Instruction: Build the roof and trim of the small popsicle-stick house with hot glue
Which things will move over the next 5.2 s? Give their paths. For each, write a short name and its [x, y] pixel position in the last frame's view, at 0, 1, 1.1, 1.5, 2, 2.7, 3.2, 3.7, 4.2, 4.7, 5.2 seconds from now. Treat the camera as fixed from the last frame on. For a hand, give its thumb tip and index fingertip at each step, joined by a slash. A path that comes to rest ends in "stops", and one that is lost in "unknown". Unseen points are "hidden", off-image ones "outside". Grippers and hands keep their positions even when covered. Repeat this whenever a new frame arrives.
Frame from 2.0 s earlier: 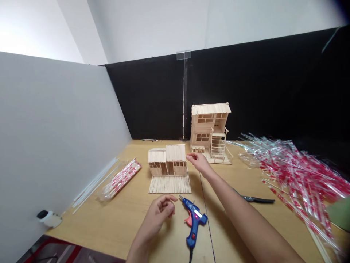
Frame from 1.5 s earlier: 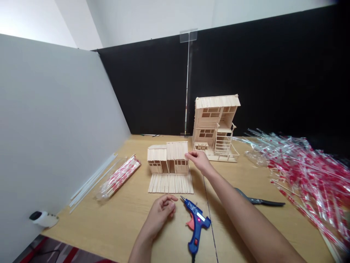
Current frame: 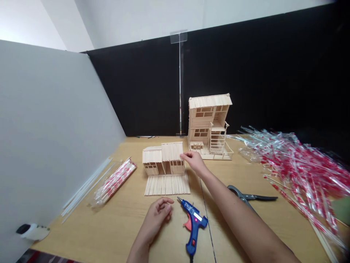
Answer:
short wooden stick: hidden hidden hidden hidden hidden hidden hidden hidden hidden [277, 171] [232, 161]
right hand: [180, 154]/[181, 158] [181, 154]/[181, 159] [181, 154]/[182, 159] [181, 154]/[181, 159] [181, 155]/[181, 160] [181, 156]/[181, 158] [184, 160]/[184, 156] [249, 204]/[245, 205] [284, 181]/[280, 181] [279, 172]/[275, 173] [239, 166]/[237, 161]

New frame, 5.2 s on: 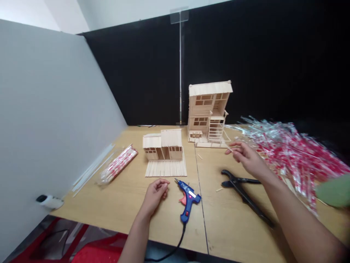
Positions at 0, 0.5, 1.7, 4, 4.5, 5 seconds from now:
short wooden stick: [225, 145] [172, 155] [170, 130] [274, 192] stops
long wooden stick: hidden hidden hidden [319, 225] [258, 181] [215, 189]
left hand: [169, 183]/[169, 184] [169, 155]/[169, 153] [160, 130]/[161, 131] unknown
right hand: [230, 150]/[230, 146] [175, 156]/[177, 155] [180, 130]/[179, 129] [321, 227]/[320, 229] [254, 185]/[247, 188] [213, 196]/[215, 196]

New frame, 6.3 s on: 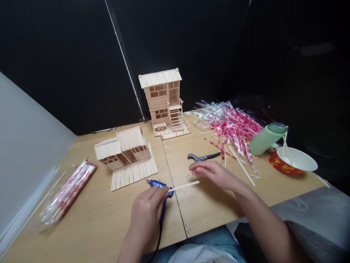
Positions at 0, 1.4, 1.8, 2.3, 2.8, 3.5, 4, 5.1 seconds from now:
dark grey cutting pliers: [201, 160] [189, 174] [191, 173] [192, 172] [211, 163] [206, 162] stops
long wooden stick: [180, 187] [180, 162] [180, 163] [181, 164] [158, 160] [132, 146] [125, 133] [127, 132]
left hand: [165, 196]/[169, 192] [172, 171]/[177, 168] [176, 168]/[178, 170] [175, 169]/[177, 171] [157, 161]/[160, 160] [125, 152]/[124, 145] [112, 138]/[113, 136] [112, 137]/[114, 136]
right hand: [196, 176]/[192, 173] [187, 184]/[191, 190] [187, 182]/[195, 191] [187, 182]/[193, 190] [207, 168]/[215, 161] [145, 142]/[144, 144] [138, 129]/[137, 131] [139, 129]/[139, 130]

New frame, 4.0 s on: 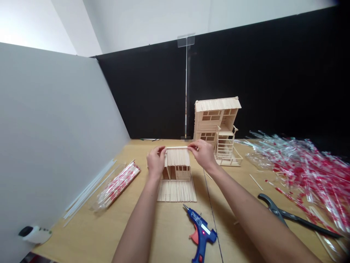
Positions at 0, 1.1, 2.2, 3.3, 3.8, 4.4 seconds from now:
left hand: [165, 149]/[165, 147] [165, 148]/[166, 147] [184, 150]/[186, 151] [166, 149]/[167, 148] stops
right hand: [189, 147]/[188, 148] [191, 147]/[190, 148] [183, 154]/[181, 152] [187, 146]/[187, 146] [187, 147]/[186, 147] [190, 146]/[190, 148]

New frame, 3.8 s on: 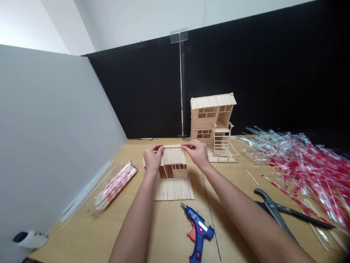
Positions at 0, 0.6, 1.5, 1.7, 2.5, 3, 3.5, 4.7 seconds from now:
dark grey cutting pliers: [276, 213] [276, 213] [276, 213] [276, 213] [264, 207] [256, 208] [257, 206] [286, 214]
long wooden stick: [172, 146] [175, 145] [205, 163] [212, 173] [240, 184] [242, 187] [245, 188] [188, 198]
left hand: [163, 146]/[163, 146] [163, 146]/[163, 147] [205, 167]/[205, 167] [214, 176]/[212, 177] [244, 185]/[240, 188] [244, 186]/[244, 193] [245, 187]/[245, 197] [189, 201]/[186, 196]
right hand: [182, 146]/[182, 145] [186, 145]/[186, 146] [209, 165]/[205, 164] [241, 194]/[242, 167] [263, 224]/[253, 211] [256, 223]/[249, 217] [256, 219]/[254, 223] [286, 225]/[307, 225]

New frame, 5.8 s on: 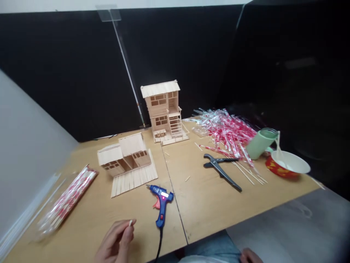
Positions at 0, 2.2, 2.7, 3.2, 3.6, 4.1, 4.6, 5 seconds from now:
long wooden stick: [130, 224] hidden hidden [152, 241] [177, 245] [189, 254] [190, 250] [189, 254]
white-handled craft knife: hidden hidden hidden [224, 161] [212, 233] [199, 247] [197, 250] [196, 253]

